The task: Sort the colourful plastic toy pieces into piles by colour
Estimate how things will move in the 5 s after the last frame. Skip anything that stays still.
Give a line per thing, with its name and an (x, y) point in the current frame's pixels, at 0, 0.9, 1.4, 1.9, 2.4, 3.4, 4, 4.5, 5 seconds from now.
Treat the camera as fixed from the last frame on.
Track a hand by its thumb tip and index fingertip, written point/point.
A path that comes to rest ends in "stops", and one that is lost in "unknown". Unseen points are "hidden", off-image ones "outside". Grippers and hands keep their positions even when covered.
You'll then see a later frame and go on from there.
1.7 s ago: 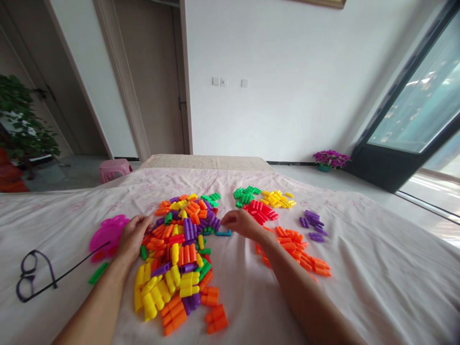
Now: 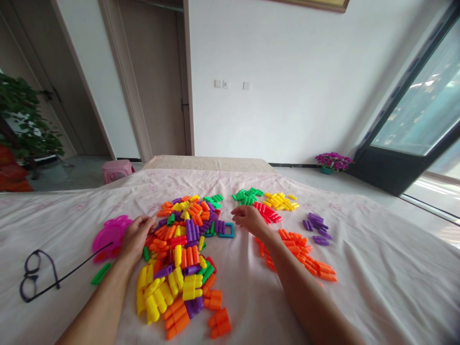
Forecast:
small green peg piece: (222, 221) (229, 199) (229, 199) (229, 199) (229, 199) (229, 199) (229, 199) (230, 198) hidden
small green peg piece: hidden hidden (204, 244) (232, 213) hidden hidden hidden hidden hidden
green toy block: (212, 228) (212, 228) (212, 228) (212, 228) (212, 228) (233, 207) hidden hidden hidden
purple three-peg block: (220, 227) (220, 227) (220, 227) (220, 227) (223, 225) (231, 243) stops
right hand: (235, 219)/(232, 215) (216, 241)/(211, 241) (203, 254)/(200, 242) (234, 218)/(232, 210) (223, 230)/(220, 216) (233, 209)/(234, 212) (244, 205)/(240, 205) (237, 199)/(229, 195) (223, 201)/(216, 196)

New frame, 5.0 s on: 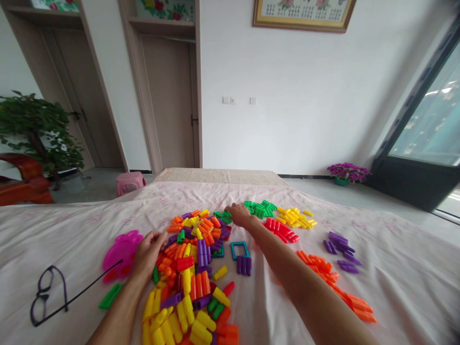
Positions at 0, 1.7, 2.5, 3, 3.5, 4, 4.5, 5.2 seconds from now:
bunch of green toy blocks: (225, 216) (247, 212) stops
purple toy block: (225, 233) (224, 230) (300, 227) hidden hidden hidden hidden hidden
purple three-peg block: (244, 265) (244, 265) (244, 265) (244, 265) (258, 246) hidden hidden hidden
red single peg piece: (228, 288) (228, 288) (228, 288) (228, 288) (228, 288) (228, 288) (228, 290) (266, 231)
right hand: (233, 217)/(226, 211) (224, 238)/(225, 230) (306, 232)/(301, 229) (262, 250)/(258, 243) (260, 254)/(257, 247) (324, 236)/(321, 231) (230, 298)/(225, 287) (269, 240)/(266, 238)

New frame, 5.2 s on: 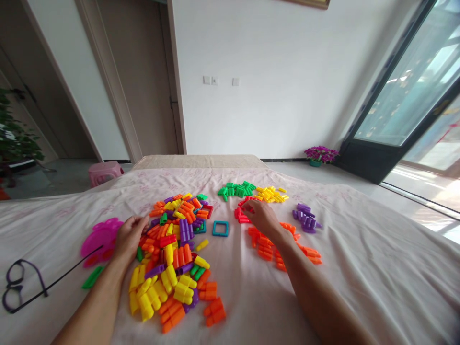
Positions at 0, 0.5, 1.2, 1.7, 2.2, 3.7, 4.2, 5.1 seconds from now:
orange two-peg block: (208, 290) (207, 290) (261, 217) hidden hidden hidden hidden hidden
orange two-peg block: (214, 312) (214, 312) (214, 312) (214, 312) (216, 301) hidden hidden hidden
orange toy block: (203, 279) (203, 279) (203, 279) (203, 279) (203, 279) (214, 253) (231, 231) (290, 219)
left hand: (150, 218)/(146, 222) (150, 218)/(146, 222) (150, 218)/(146, 223) (150, 219)/(146, 223) (149, 219)/(145, 223) (150, 218)/(146, 222) (157, 220)/(159, 218) (207, 249)/(213, 233)
right hand: (245, 213)/(243, 211) (210, 304)/(213, 275) (258, 226)/(257, 226) (247, 257)/(240, 251) (217, 313)/(213, 294) (220, 261)/(213, 249) (234, 241)/(231, 231) (294, 227)/(284, 216)

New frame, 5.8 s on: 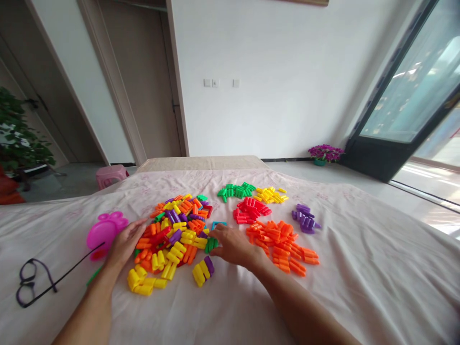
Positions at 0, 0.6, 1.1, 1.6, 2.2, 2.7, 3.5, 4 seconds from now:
green two-peg block: (211, 244) (234, 201) hidden hidden hidden hidden hidden hidden
orange toy block: hidden (196, 225) (196, 225) (204, 220) (252, 209) hidden hidden hidden
purple two-peg block: (209, 265) (209, 265) (209, 265) (209, 265) (209, 265) (209, 265) (207, 269) (220, 228)
yellow two-peg block: (201, 273) (201, 273) (201, 273) (201, 273) (201, 273) (201, 273) (199, 274) (208, 230)
right hand: (212, 252)/(209, 237) (234, 208)/(234, 198) (200, 226)/(203, 223) (206, 220)/(205, 219) (258, 211)/(250, 212) (281, 215)/(281, 219) (204, 282)/(197, 266) (219, 232)/(212, 217)

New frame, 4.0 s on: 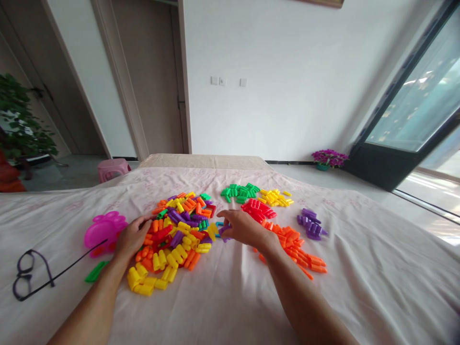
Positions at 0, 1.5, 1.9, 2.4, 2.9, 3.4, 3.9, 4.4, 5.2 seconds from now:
purple two-peg block: (225, 229) (293, 220) stops
yellow two-peg block: (212, 231) hidden (220, 230) (220, 230) (220, 230) (220, 229) (274, 194) hidden hidden
small purple peg piece: (206, 240) (206, 239) (224, 216) (297, 203) hidden hidden hidden hidden hidden
yellow two-peg block: (203, 247) (203, 247) (203, 247) (203, 247) (203, 247) (203, 247) (203, 247) (203, 247) (225, 226)
right hand: (224, 233)/(217, 218) (209, 242)/(206, 238) (227, 218)/(227, 215) (299, 204)/(301, 202) (254, 205)/(251, 202) (222, 233)/(217, 225) (277, 199)/(276, 191) (251, 205)/(245, 202) (220, 237)/(222, 229)

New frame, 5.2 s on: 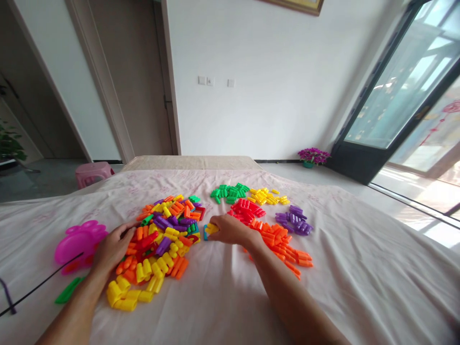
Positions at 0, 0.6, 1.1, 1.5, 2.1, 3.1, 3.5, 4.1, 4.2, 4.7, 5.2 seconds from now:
yellow two-peg block: (211, 229) (277, 196) hidden hidden hidden hidden hidden hidden hidden hidden hidden
yellow single peg piece: hidden hidden hidden hidden hidden (192, 244) (194, 240) (196, 236) (196, 234) (205, 226) hidden
right hand: (209, 240)/(212, 231) (275, 200)/(278, 191) (219, 220)/(212, 217) (199, 245)/(197, 235) (202, 240)/(197, 235) (243, 202)/(239, 197) unknown

